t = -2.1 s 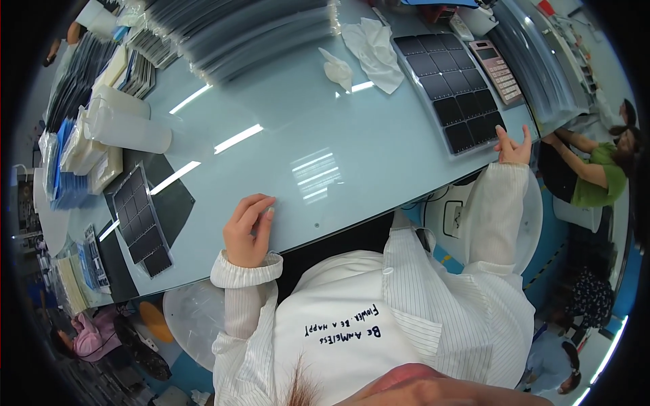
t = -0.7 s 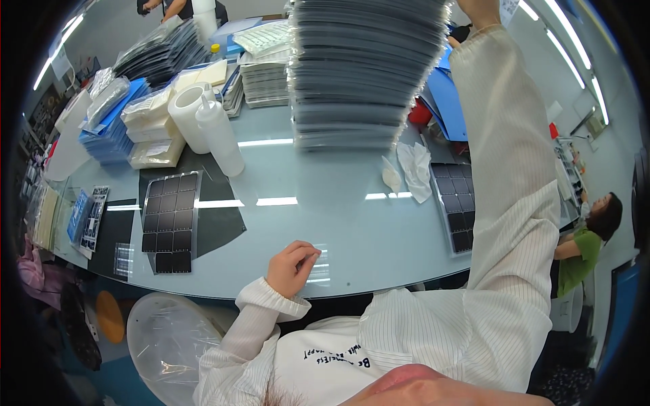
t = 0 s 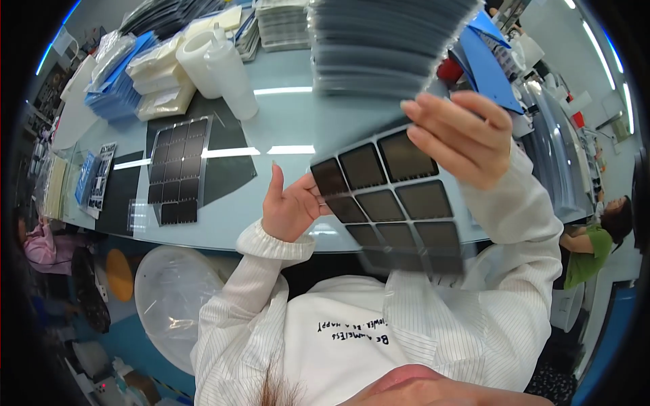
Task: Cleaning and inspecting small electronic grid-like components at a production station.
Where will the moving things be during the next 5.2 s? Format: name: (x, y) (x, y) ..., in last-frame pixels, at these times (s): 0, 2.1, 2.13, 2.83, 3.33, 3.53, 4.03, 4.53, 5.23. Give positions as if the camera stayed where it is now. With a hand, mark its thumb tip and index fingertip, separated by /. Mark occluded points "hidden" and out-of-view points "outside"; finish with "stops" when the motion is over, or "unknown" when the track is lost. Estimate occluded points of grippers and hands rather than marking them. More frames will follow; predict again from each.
clear sheet of black-framed display panels: (394, 201) (379, 198) (379, 198) (360, 196) (355, 200) (354, 200) (354, 201) (338, 205) (338, 204)
left hand: (277, 167)/(330, 168) (302, 173)/(309, 161) (302, 174)/(309, 161) (278, 181)/(292, 155) (265, 183)/(277, 163) (265, 184)/(274, 162) (263, 184)/(272, 164) (246, 190)/(254, 169) (240, 189)/(251, 169)
right hand: (439, 122)/(429, 121) (439, 207)/(440, 217) (438, 207)/(440, 216) (430, 197)/(430, 205) (426, 199)/(429, 208) (426, 197)/(429, 207) (425, 201)/(428, 210) (407, 210)/(410, 214) (407, 210)/(408, 214)

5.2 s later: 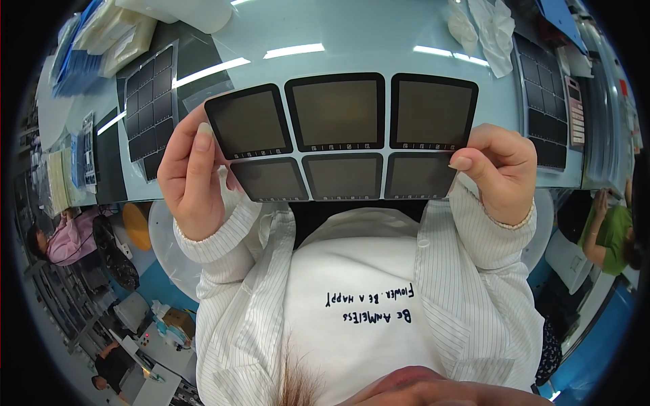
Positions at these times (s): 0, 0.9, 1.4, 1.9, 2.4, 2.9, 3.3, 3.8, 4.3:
clear sheet of black-framed display panels: (341, 145) (356, 103) (366, 108) (392, 108) (402, 108) (407, 106) (432, 95) (434, 101) (420, 102)
left hand: (195, 139)/(210, 103) (269, 181)/(266, 201) (265, 182)/(262, 201) (280, 183)/(282, 196) (293, 187)/(289, 200) (297, 191)/(301, 196) (304, 183)/(306, 197) (311, 179)/(314, 198) (296, 172)/(303, 190)
right hand: (452, 159)/(453, 163) (504, 83)/(488, 62) (500, 94)/(492, 81) (516, 111)/(503, 82) (528, 111)/(517, 79) (526, 109)/(517, 87) (544, 100)/(537, 71) (558, 78)/(547, 48) (559, 76)/(546, 42)

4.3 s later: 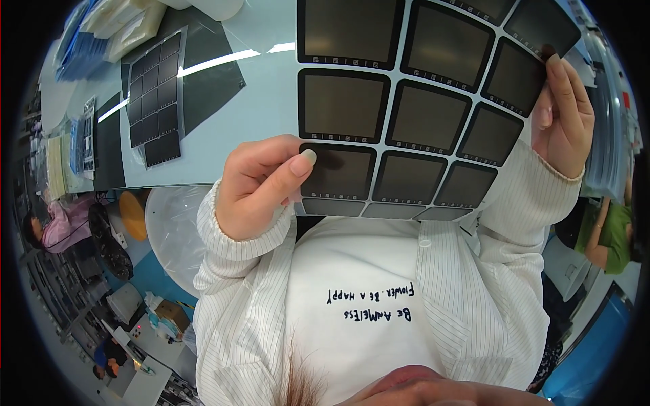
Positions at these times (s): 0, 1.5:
clear sheet of black-framed display panels: (432, 96) (373, 77)
left hand: (304, 159)/(309, 179) (224, 147)/(250, 149)

